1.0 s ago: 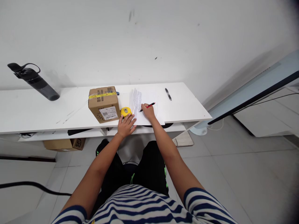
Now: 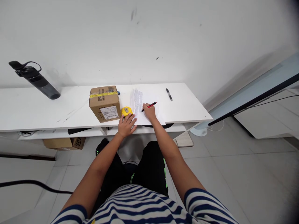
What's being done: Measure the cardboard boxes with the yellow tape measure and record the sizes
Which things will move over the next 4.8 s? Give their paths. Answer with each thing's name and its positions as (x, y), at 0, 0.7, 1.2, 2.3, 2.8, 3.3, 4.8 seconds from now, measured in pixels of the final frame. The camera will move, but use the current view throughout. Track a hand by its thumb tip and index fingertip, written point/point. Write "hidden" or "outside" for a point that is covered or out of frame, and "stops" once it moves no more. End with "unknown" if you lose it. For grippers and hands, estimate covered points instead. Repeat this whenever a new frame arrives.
small cardboard box with yellow tape and white label: (105, 103) (105, 103) (105, 103) (109, 114) (108, 114) (107, 116) (107, 112)
yellow tape measure: (127, 111) (127, 111) (127, 111) (90, 98) (93, 97) (93, 96) (98, 93)
left hand: (136, 126)/(137, 120) (136, 127)/(138, 120) (96, 102)/(86, 95) (92, 105)/(83, 101) (93, 106)/(89, 101) (91, 108)/(89, 101) (91, 107)/(90, 100)
right hand: (144, 105)/(145, 110) (144, 104)/(143, 106) (129, 109)/(133, 103) (83, 102)/(79, 92) (85, 101)/(84, 92) (85, 99)/(86, 91) (91, 98)/(90, 90)

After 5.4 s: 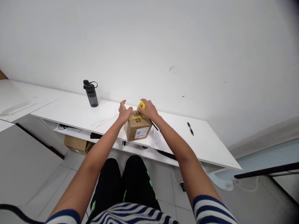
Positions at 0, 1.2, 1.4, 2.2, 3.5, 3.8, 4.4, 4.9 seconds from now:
yellow tape measure: (142, 106) (148, 128) (147, 128) (143, 121) (165, 138) (165, 147) (158, 143) (159, 142)
red pen: (168, 129) (168, 129) (168, 129) (168, 129) (168, 129) (168, 129) (173, 133) (165, 132)
left hand: (132, 111)/(128, 103) (136, 116)/(137, 114) (136, 118)/(136, 113) (133, 114)/(135, 112) (164, 141)/(157, 131) (168, 152)/(164, 143) (162, 145)/(160, 140) (163, 145)/(158, 141)
right hand: (140, 107)/(140, 100) (146, 131)/(147, 119) (145, 130)/(150, 115) (142, 122)/(148, 112) (175, 141)/(166, 131) (175, 130)/(173, 122) (168, 126)/(165, 130) (168, 130)/(167, 126)

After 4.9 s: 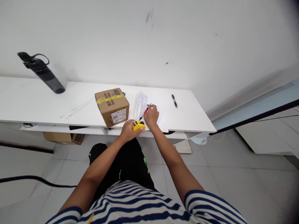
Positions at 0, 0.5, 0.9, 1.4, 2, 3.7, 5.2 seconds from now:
small cardboard box with yellow tape and white label: (113, 106) (113, 106) (98, 111) (106, 118) (105, 116) (103, 113) (103, 113)
yellow tape measure: (138, 126) (144, 118) (126, 105) (84, 105) (121, 106) (134, 123) (135, 122)
red pen: (145, 112) (145, 113) (144, 114) (144, 114) (144, 114) (147, 104) (151, 112)
left hand: (142, 128)/(138, 124) (136, 122)/(133, 99) (92, 121)/(83, 108) (90, 116)/(83, 109) (89, 117)/(86, 109) (137, 122)/(134, 119) (137, 124)/(134, 119)
right hand: (148, 110)/(147, 105) (146, 124)/(148, 113) (118, 104)/(125, 100) (78, 112)/(83, 102) (115, 113)/(118, 103) (148, 108)/(146, 107) (145, 110)/(146, 115)

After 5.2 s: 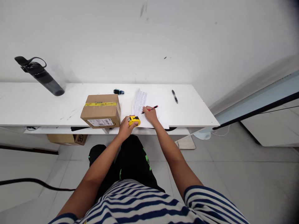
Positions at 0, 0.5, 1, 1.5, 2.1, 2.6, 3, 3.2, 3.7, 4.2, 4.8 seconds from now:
small cardboard box with yellow tape and white label: (101, 111) (101, 111) (101, 111) (101, 111) (101, 111) (101, 111) (104, 121) (103, 118) (104, 116) (108, 118) (107, 117)
yellow tape measure: (134, 120) (134, 120) (134, 120) (134, 120) (131, 129) (90, 101) (87, 104) (105, 105) (120, 104) (83, 104) (93, 100)
red pen: (150, 109) (151, 109) (151, 109) (152, 108) (141, 110) (143, 113) stops
left hand: (136, 122)/(133, 117) (136, 122)/(133, 118) (136, 122)/(133, 117) (136, 122)/(133, 118) (134, 131)/(132, 120) (82, 113)/(79, 108) (88, 115)/(85, 109) (86, 116)/(85, 109) (87, 114)/(85, 108) (90, 118)/(82, 112) (91, 111)/(86, 106)
right hand: (144, 107)/(145, 113) (145, 107)/(147, 113) (145, 107)/(147, 113) (146, 107)/(148, 113) (138, 110)/(137, 105) (87, 110)/(92, 101) (86, 111)/(85, 101) (103, 111)/(103, 101) (118, 110)/(120, 101) (80, 108)/(87, 99) (90, 103)/(90, 93)

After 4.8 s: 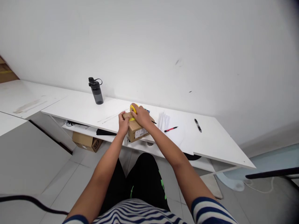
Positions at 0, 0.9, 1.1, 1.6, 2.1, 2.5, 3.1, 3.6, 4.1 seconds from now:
small cardboard box with yellow tape and white label: (138, 126) (137, 126) (138, 125) (137, 126) (137, 126) (139, 120) (139, 120) (139, 120) (132, 118)
yellow tape measure: (134, 110) (150, 124) (153, 128) (147, 119) (138, 108) (159, 129) (164, 134) (174, 130) (165, 120)
left hand: (128, 118)/(125, 113) (133, 118)/(138, 114) (133, 118)/(138, 113) (133, 119)/(137, 114) (131, 116)/(126, 107) (154, 138)/(146, 122) (167, 135)/(163, 134) (174, 136)/(173, 124) (131, 122)/(123, 112)
right hand: (132, 111)/(132, 104) (150, 128)/(149, 120) (152, 131)/(152, 122) (145, 122)/(146, 113) (137, 113)/(139, 102) (163, 131)/(162, 121) (175, 127)/(174, 126) (175, 137)/(176, 123) (163, 120)/(167, 114)

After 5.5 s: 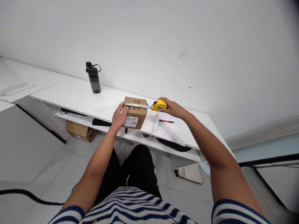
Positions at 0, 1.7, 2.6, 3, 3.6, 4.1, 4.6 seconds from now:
yellow tape measure: (159, 105) hidden (158, 128) stops
red pen: (166, 121) hidden (169, 124) (169, 124) (169, 124) (170, 123) (173, 126)

